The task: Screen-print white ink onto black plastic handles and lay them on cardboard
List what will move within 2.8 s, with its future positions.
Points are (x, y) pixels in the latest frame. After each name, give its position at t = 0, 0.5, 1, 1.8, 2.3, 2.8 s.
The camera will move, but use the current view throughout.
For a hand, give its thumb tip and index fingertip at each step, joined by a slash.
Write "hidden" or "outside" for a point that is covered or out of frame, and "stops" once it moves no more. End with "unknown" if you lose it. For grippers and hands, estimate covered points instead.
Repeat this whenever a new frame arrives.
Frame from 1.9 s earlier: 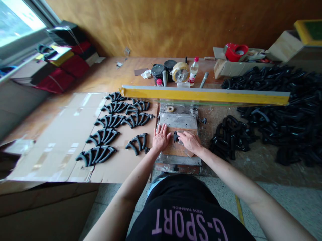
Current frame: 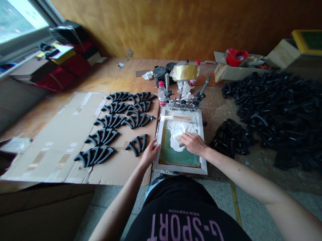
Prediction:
hinged screen-printing frame: (181, 139) (185, 141) (197, 101) (197, 101) (197, 101) (185, 141)
ink-covered squeegee: (180, 139) (187, 89) stops
black plastic handle: hidden hidden (182, 138) (126, 152) stops
left hand: (160, 145)/(158, 140) (154, 135)/(156, 132) (169, 130)/(172, 131) (132, 150)/(132, 160) (143, 119)/(146, 121) (154, 134)/(157, 133)
right hand: (186, 142)/(183, 143) (195, 112)/(194, 104) (184, 141)/(186, 141) (218, 133)/(213, 132) (194, 136)/(188, 131) (208, 127)/(202, 129)

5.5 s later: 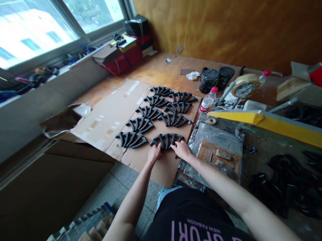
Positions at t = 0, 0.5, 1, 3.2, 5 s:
hinged screen-printing frame: (274, 124) (274, 124) (274, 124) (241, 162) (311, 136)
black plastic handle: (160, 141) (165, 129) stops
black plastic handle: (155, 143) (156, 137) (158, 131) stops
black plastic handle: hidden hidden (270, 192) hidden (219, 158)
black plastic handle: (167, 140) (170, 130) stops
black plastic handle: (173, 139) (175, 132) stops
right hand: (171, 145)/(175, 144) (193, 144)/(191, 140) (274, 196)/(270, 191) (267, 166)/(259, 161) (228, 163)/(230, 164)

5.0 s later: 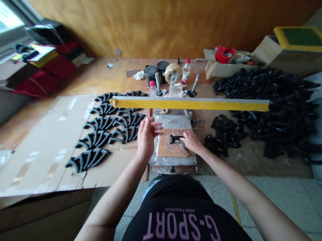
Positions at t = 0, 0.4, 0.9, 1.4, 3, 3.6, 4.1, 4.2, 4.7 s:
hinged screen-printing frame: (187, 104) (187, 104) (187, 104) (187, 104) (177, 137) (175, 138) (175, 139) (175, 140) (187, 98)
ink-covered squeegee: (176, 91) (176, 91) (176, 91) (176, 91) (176, 91) (175, 139) (178, 144) (173, 124) (175, 88)
black plastic handle: (176, 139) (136, 148) (134, 153) stops
black plastic handle: hidden hidden (211, 140) (209, 136) hidden hidden hidden hidden (175, 139)
left hand: (153, 121)/(158, 122) (141, 146)/(142, 153) unknown
right hand: (180, 139)/(183, 139) (205, 136)/(203, 138) (212, 140)/(212, 141) (214, 132)/(212, 125) unknown

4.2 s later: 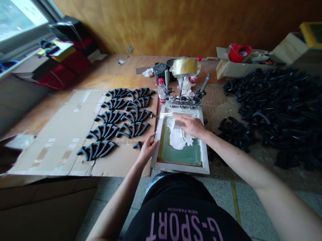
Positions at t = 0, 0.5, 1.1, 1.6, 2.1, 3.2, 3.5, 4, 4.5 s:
hinged screen-printing frame: (181, 139) (198, 96) (198, 96) (198, 96) (185, 137) (181, 138) (188, 130) (196, 99) (196, 99)
ink-covered squeegee: (179, 123) (184, 86) (184, 86) (184, 86) (184, 86) (181, 128) (186, 87) stops
black plastic handle: hidden (181, 138) (133, 152) (137, 151) stops
black plastic handle: hidden hidden (218, 136) (186, 140) hidden hidden hidden (167, 145) (129, 155)
left hand: (159, 140)/(157, 134) (144, 103)/(154, 102) (138, 150)/(138, 155) (141, 128)/(143, 131) (150, 128)/(156, 129) (159, 142)/(156, 137) (141, 117)/(153, 119) (171, 143)/(176, 146) (136, 154)/(136, 161)
right hand: (181, 128)/(176, 121) (190, 136)/(194, 137) (218, 136)/(213, 135) (188, 140)/(189, 137) (207, 123)/(204, 122) (180, 133)/(177, 127) (210, 109)/(209, 111) (176, 144)/(176, 144) (216, 138)/(214, 136)

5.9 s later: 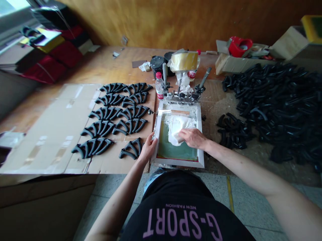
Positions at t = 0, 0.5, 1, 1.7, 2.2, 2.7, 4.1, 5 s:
hinged screen-printing frame: (179, 134) (179, 134) (199, 100) (198, 91) (198, 91) (183, 134) (193, 118) (193, 90)
ink-covered squeegee: (180, 137) (180, 139) (186, 82) stops
black plastic handle: (138, 145) (138, 145) (138, 145) (138, 145) (138, 145) hidden hidden (131, 147)
black plastic handle: hidden hidden (182, 136) (122, 165) (121, 163) (121, 159) hidden hidden
black plastic handle: hidden hidden hidden (214, 144) (186, 135) hidden (181, 136) (116, 169)
left hand: (157, 139)/(154, 133) (158, 139)/(154, 134) (134, 97)/(150, 97) (128, 157)/(132, 160) (134, 122)/(139, 126) (146, 127)/(153, 126) (136, 111)/(150, 112) (122, 162)/(128, 165)

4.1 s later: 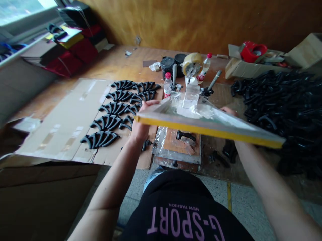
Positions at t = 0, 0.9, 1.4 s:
hinged screen-printing frame: (199, 119) (201, 91) (201, 91)
black plastic handle: (135, 146) (135, 146) (137, 139)
black plastic handle: (130, 150) (130, 150) (132, 140)
black plastic handle: (185, 136) (119, 163) (121, 140)
left hand: (145, 108)/(157, 110) (125, 157)/(131, 160) (126, 141)/(129, 147)
right hand: (214, 107)/(214, 107) (139, 148)/(142, 145) (139, 147)/(142, 144)

